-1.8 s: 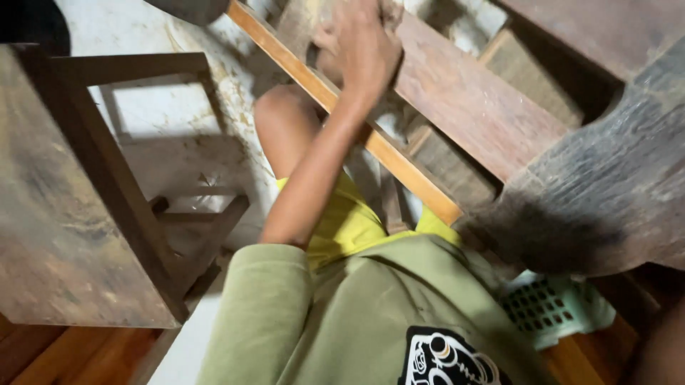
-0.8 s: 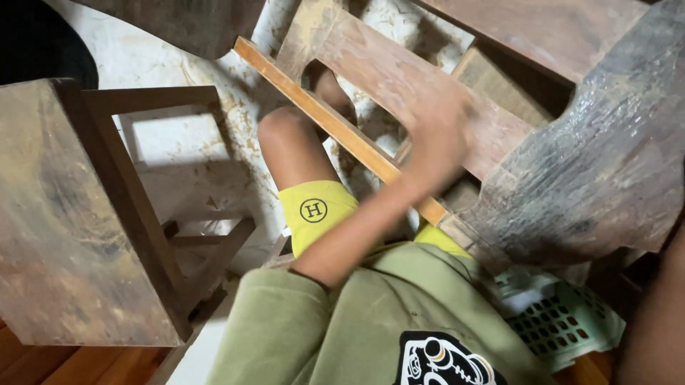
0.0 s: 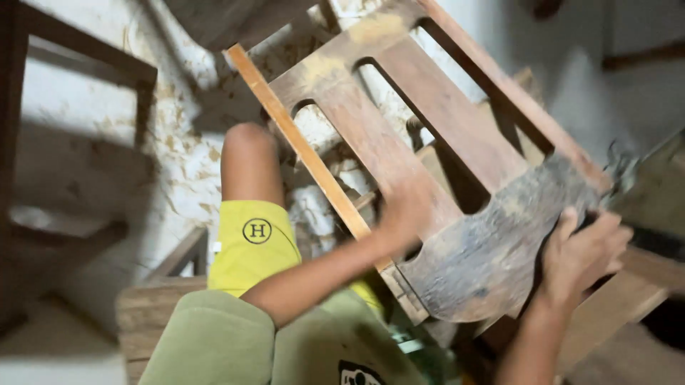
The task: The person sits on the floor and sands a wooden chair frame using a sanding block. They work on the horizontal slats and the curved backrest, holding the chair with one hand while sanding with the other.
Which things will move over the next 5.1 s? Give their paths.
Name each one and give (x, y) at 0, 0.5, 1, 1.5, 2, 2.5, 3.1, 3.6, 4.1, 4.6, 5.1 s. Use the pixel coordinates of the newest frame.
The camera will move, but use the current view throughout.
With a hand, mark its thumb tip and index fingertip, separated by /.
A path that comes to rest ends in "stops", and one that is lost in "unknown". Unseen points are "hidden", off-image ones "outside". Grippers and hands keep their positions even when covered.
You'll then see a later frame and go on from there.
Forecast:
small sanding block: (415, 198) (395, 175) (401, 162) (407, 179) (404, 187) (362, 163) (350, 152) (336, 111) (338, 102) (338, 82) (351, 101)
left hand: (405, 191)/(418, 189) (400, 171)/(400, 170) (392, 166)/(409, 162) (397, 187)/(417, 187) (403, 182)/(403, 185) (361, 157)/(348, 139) (363, 152)/(363, 151) (338, 123)/(349, 119) (337, 107)/(351, 108) (346, 93)/(352, 94) (343, 107)/(355, 102)

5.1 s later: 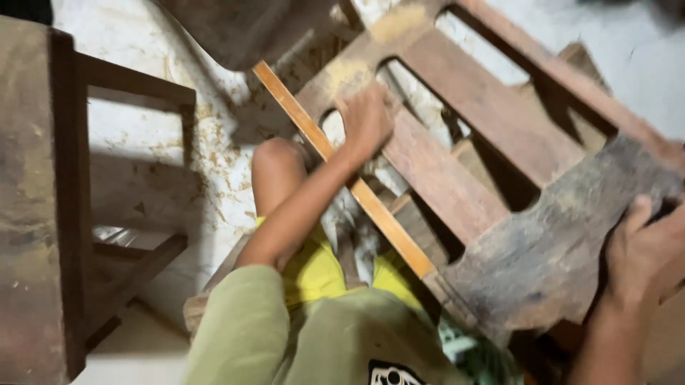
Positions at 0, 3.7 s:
small sanding block: (377, 102) (403, 116)
left hand: (370, 108)/(382, 102) (405, 125)/(415, 122)

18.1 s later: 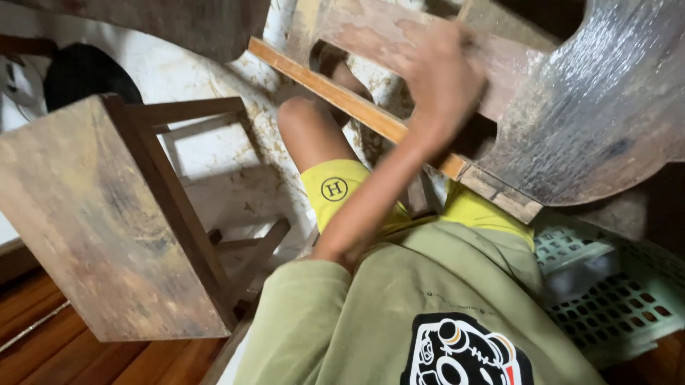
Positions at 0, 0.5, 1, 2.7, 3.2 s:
small sanding block: (455, 51) (470, 54) (419, 58) hidden outside
left hand: (460, 53)/(473, 45) (481, 46)/(507, 32) (425, 52)/(413, 60) unknown

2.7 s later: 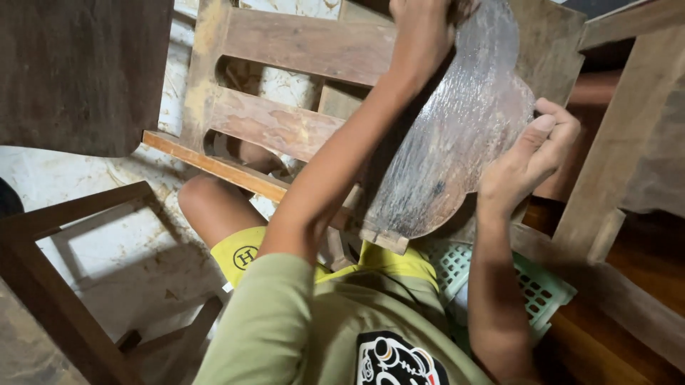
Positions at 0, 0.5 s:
right hand: (554, 120)/(538, 108) (564, 132)/(543, 109)

